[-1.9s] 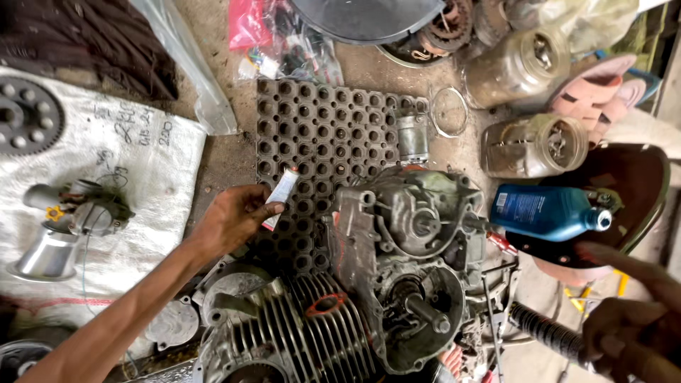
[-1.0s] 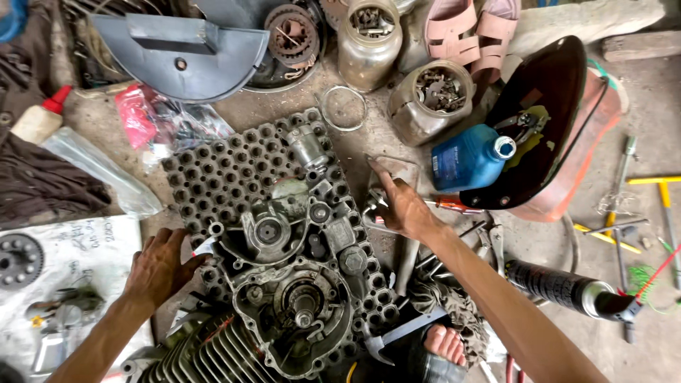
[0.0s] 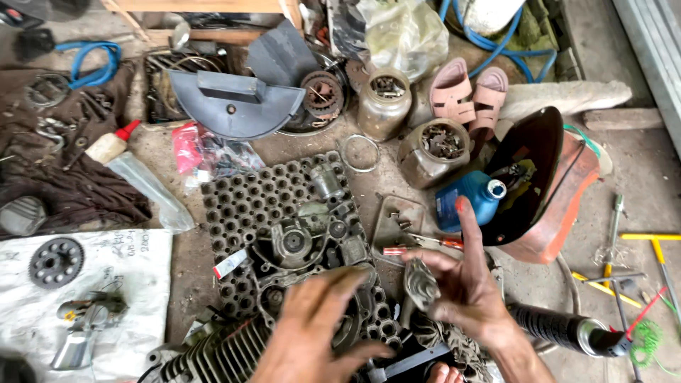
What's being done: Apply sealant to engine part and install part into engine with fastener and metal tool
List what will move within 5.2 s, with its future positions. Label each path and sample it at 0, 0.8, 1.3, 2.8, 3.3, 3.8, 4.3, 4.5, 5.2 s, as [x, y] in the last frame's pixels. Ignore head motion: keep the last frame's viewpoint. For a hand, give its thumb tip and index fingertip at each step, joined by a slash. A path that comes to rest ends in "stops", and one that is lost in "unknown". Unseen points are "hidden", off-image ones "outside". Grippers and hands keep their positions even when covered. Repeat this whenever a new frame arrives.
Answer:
flanged metal chain tensioner: [421, 284] [364, 357] [336, 367] [348, 379] [350, 362] [352, 339] [357, 333] [349, 331] [324, 319]
left hand: [393, 359]/[369, 270] outside/[352, 316] outside/[336, 313] outside/[359, 333] outside/[348, 315] [367, 381]/[337, 303] [368, 359]/[325, 323] [365, 347]/[317, 327] [337, 344]/[299, 334]
right hand: [423, 312]/[463, 202] [381, 376]/[423, 250] [389, 313]/[390, 368] outside/[370, 340] outside/[372, 341] [417, 381]/[399, 305] [351, 357]/[411, 261] [360, 365]/[399, 268] [363, 362]/[353, 297]

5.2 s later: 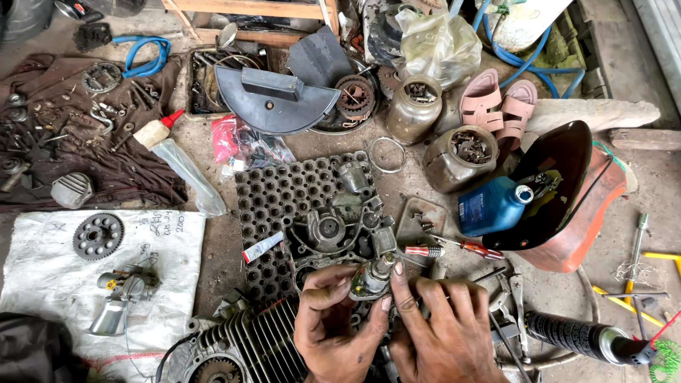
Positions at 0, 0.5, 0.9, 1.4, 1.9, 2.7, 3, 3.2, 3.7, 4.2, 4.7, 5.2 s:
small white sealant tube: [263, 247] [263, 247] [263, 247] [263, 247] [241, 246] [266, 297] [315, 308] [327, 312] [316, 314] [326, 317] [394, 316] [436, 315]
flanged metal chain tensioner: [372, 280] [368, 286] [248, 276] [101, 313] [90, 309] [219, 266] [262, 273] [273, 275] [263, 276] [252, 289] [274, 286] [279, 273]
left hand: [383, 304]/[351, 291] [376, 313]/[342, 299] [262, 298]/[217, 297] [121, 331]/[65, 344] [106, 328]/[70, 333] [235, 290]/[205, 293] [277, 296]/[241, 290] [290, 299]/[250, 292] [281, 300]/[240, 297] [265, 321]/[223, 314] [290, 312]/[247, 314] [278, 302]/[256, 279]
right hand: [399, 330]/[395, 268] [414, 314]/[392, 270] [403, 290]/[394, 239] [259, 232]/[258, 237] [243, 235]/[247, 247] [262, 334]/[264, 255] [311, 337]/[316, 285] [321, 339]/[326, 288] [311, 340]/[312, 289] [342, 335]/[328, 282] [388, 316]/[330, 269] [436, 332]/[447, 276]

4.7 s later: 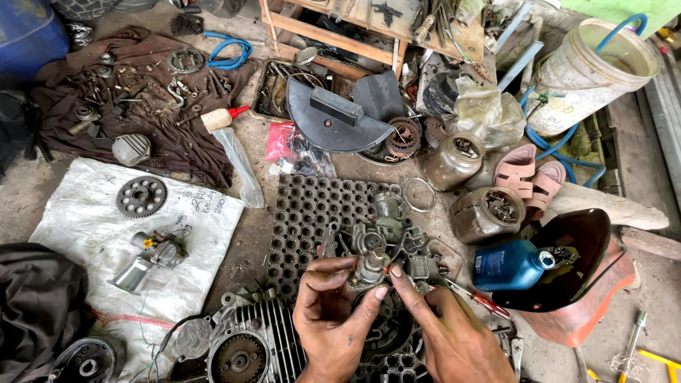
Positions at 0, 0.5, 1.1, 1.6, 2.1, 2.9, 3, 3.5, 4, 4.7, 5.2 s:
small white sealant tube: [437, 332] [466, 344] [521, 319] stops
flanged metal chain tensioner: [370, 269] [367, 262] [430, 292] [449, 311] [448, 327] [451, 335] [448, 337] [447, 333] [429, 325] [417, 305] [421, 300]
left hand: [378, 296]/[344, 287] [366, 285]/[346, 261] [435, 315]/[407, 295] [434, 335]/[434, 271] [446, 362]/[446, 295] [452, 375]/[449, 297] [447, 375]/[448, 294] [451, 361]/[437, 298] [426, 353]/[430, 293] [410, 322]/[419, 279] [422, 330]/[411, 273]
right hand: [436, 331]/[398, 273] [457, 365]/[476, 315] [453, 328]/[508, 270] [438, 340]/[529, 259] [466, 355]/[502, 262] [470, 369]/[480, 267] [460, 369]/[475, 266] [464, 361]/[474, 271] [446, 354]/[438, 301] [461, 344]/[440, 305] [458, 342]/[442, 302]

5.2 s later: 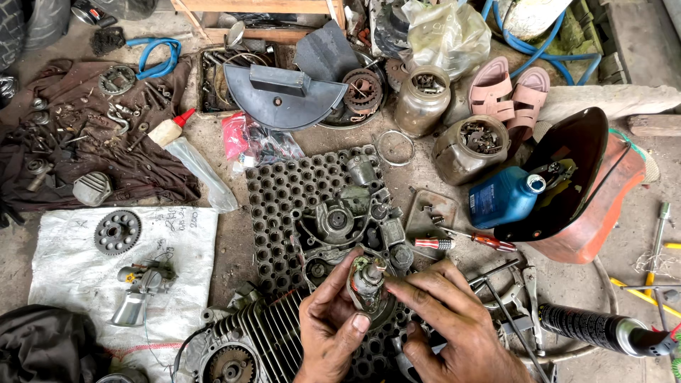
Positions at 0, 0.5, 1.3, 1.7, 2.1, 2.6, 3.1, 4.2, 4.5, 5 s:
left hand: [364, 320]/[358, 253] [371, 312]/[348, 251] [375, 310]/[347, 251] [378, 309]/[349, 253] [380, 310]/[352, 251] [374, 307]/[355, 256] [378, 302]/[349, 258] [384, 304]/[347, 256] [377, 301]/[339, 258] [371, 303]/[343, 255]
right hand: [415, 317]/[386, 281] [416, 318]/[389, 284] [421, 311]/[390, 286] [420, 308]/[389, 286] [421, 304]/[391, 288] [402, 316]/[389, 262] [401, 309]/[387, 270] [414, 303]/[390, 285] [422, 303]/[391, 284] [415, 312]/[387, 285]

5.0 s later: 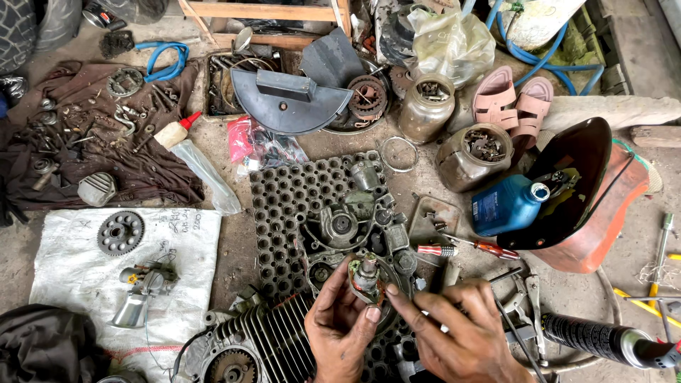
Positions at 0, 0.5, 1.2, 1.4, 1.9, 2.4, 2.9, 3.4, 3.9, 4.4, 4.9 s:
small white sealant tube: [426, 314] [426, 314] [426, 314] [426, 314] [426, 314] [426, 314] [426, 314] [423, 300] [439, 297] [438, 291] [427, 300]
flanged metal chain tensioner: [365, 279] [366, 277] [362, 280] [363, 286] [354, 289] [360, 287] [344, 283] [339, 279] [347, 278] [352, 279] [364, 280]
left hand: [376, 310]/[348, 261] [384, 306]/[342, 265] [379, 302]/[337, 280] [375, 309]/[336, 290] [364, 306]/[328, 299] [369, 307]/[333, 297] [353, 305]/[318, 286] [348, 303]/[312, 288] [354, 300]/[322, 277] [358, 303]/[326, 276] [370, 304]/[337, 281]
right hand: [421, 320]/[393, 291] [419, 309]/[391, 287] [410, 318]/[394, 281] [403, 320]/[391, 279] [412, 325]/[381, 294] [419, 297]/[387, 288] [454, 281]/[446, 247] [423, 319]/[419, 287] [433, 319]/[442, 285] [433, 313]/[437, 282] [446, 308]/[453, 267]

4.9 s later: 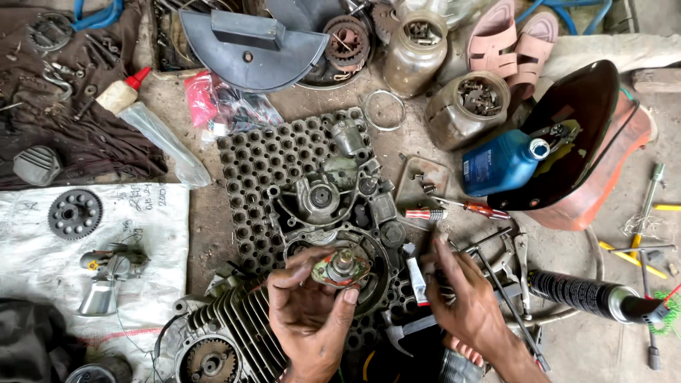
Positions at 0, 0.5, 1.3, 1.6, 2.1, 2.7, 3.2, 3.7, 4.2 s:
flanged metal chain tensioner: [342, 268] [354, 273] [356, 272] [358, 272] [356, 272] [353, 275] [347, 269] [346, 262] [352, 266]
left hand: [349, 294]/[309, 272] [367, 298]/[323, 286] [368, 292]/[330, 291] [365, 293]/[332, 292] [367, 294]/[329, 292] [367, 298]/[325, 294] [363, 296]/[319, 289] [361, 287]/[316, 280] [367, 292]/[323, 288]
right hand: [434, 279]/[442, 240] [387, 291]/[382, 255] [407, 287]/[382, 258] [396, 299]/[380, 272] [401, 290]/[380, 257] [398, 295]/[381, 267] [409, 287]/[390, 255] [404, 349]/[384, 280] [403, 334]/[393, 250]

